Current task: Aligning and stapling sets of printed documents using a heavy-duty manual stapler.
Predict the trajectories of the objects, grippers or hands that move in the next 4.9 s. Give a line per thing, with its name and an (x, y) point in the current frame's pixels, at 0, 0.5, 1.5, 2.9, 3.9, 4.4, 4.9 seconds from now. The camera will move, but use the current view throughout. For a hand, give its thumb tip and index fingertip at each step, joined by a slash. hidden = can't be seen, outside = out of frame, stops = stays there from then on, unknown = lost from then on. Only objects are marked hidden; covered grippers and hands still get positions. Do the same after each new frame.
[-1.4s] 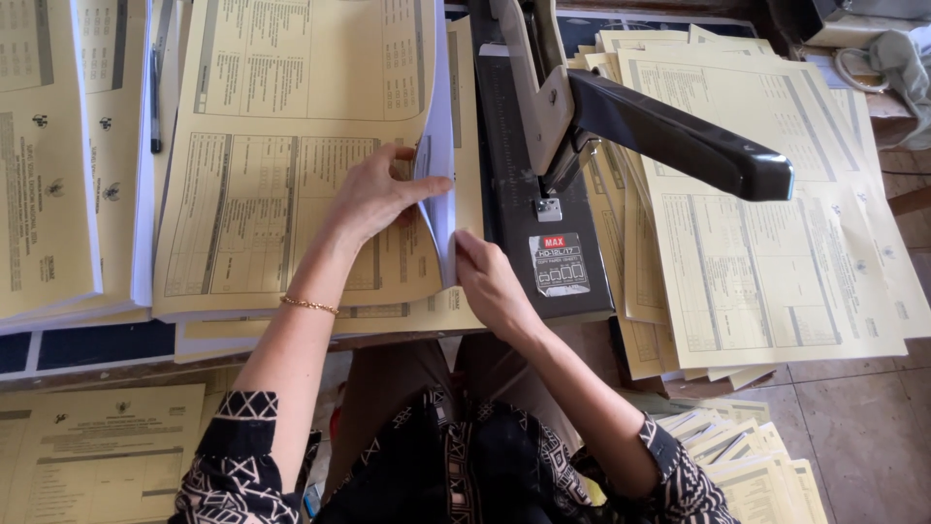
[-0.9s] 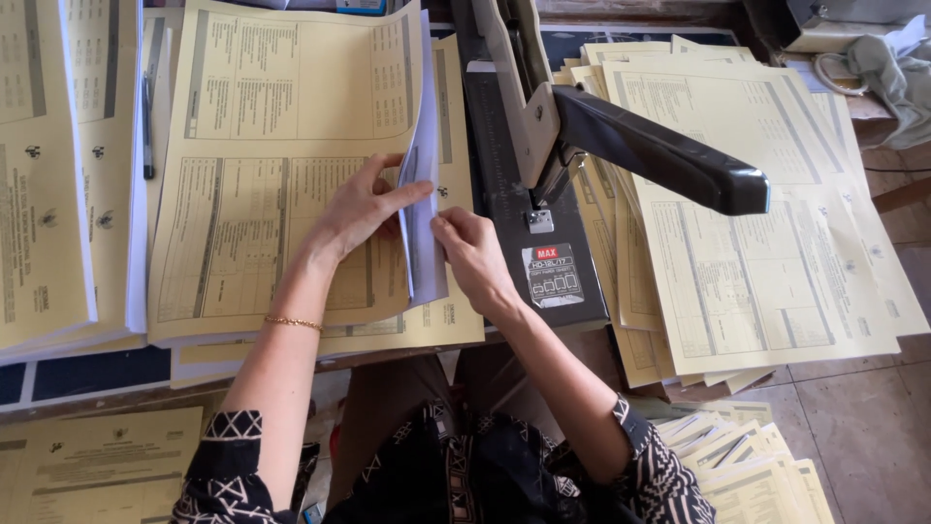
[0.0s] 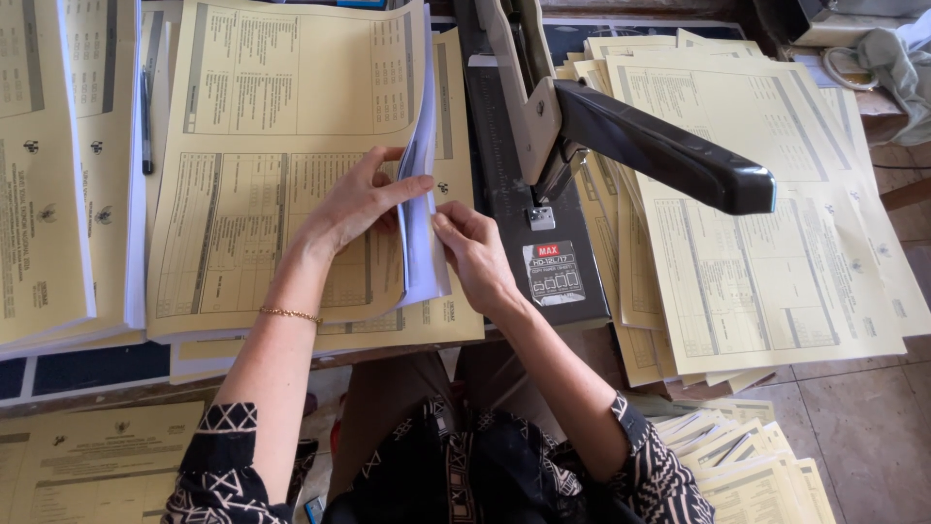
set of yellow printed forms: (294, 157) (294, 157) (356, 206) (468, 286) (468, 247) (483, 241) (490, 240)
heavy-duty stapler with black lever: (582, 131) (582, 131) (582, 131) (582, 131) (582, 131) (582, 131) (611, 148)
left hand: (438, 180)/(410, 160) (419, 182)/(407, 166) (226, 178)/(148, 130) (381, 301)/(341, 282) (388, 257)/(346, 204) (416, 247)/(401, 160) (419, 245)/(421, 193)
right hand: (434, 213)/(422, 221) (437, 217)/(427, 227) (475, 219)/(465, 198) (607, 319)/(609, 266) (604, 256)/(604, 206) (610, 234)/(609, 195) (644, 218)/(628, 177)

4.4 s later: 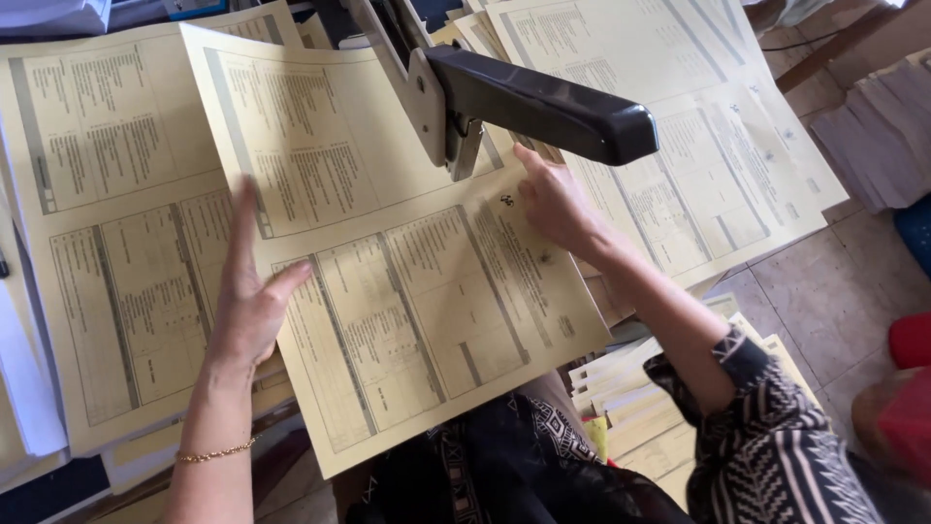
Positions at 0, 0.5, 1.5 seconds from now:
left hand: (309, 261)/(261, 177) (313, 258)/(300, 203) (303, 254)/(219, 189)
right hand: (521, 189)/(510, 150) (505, 176)/(491, 135) (527, 222)/(530, 177)

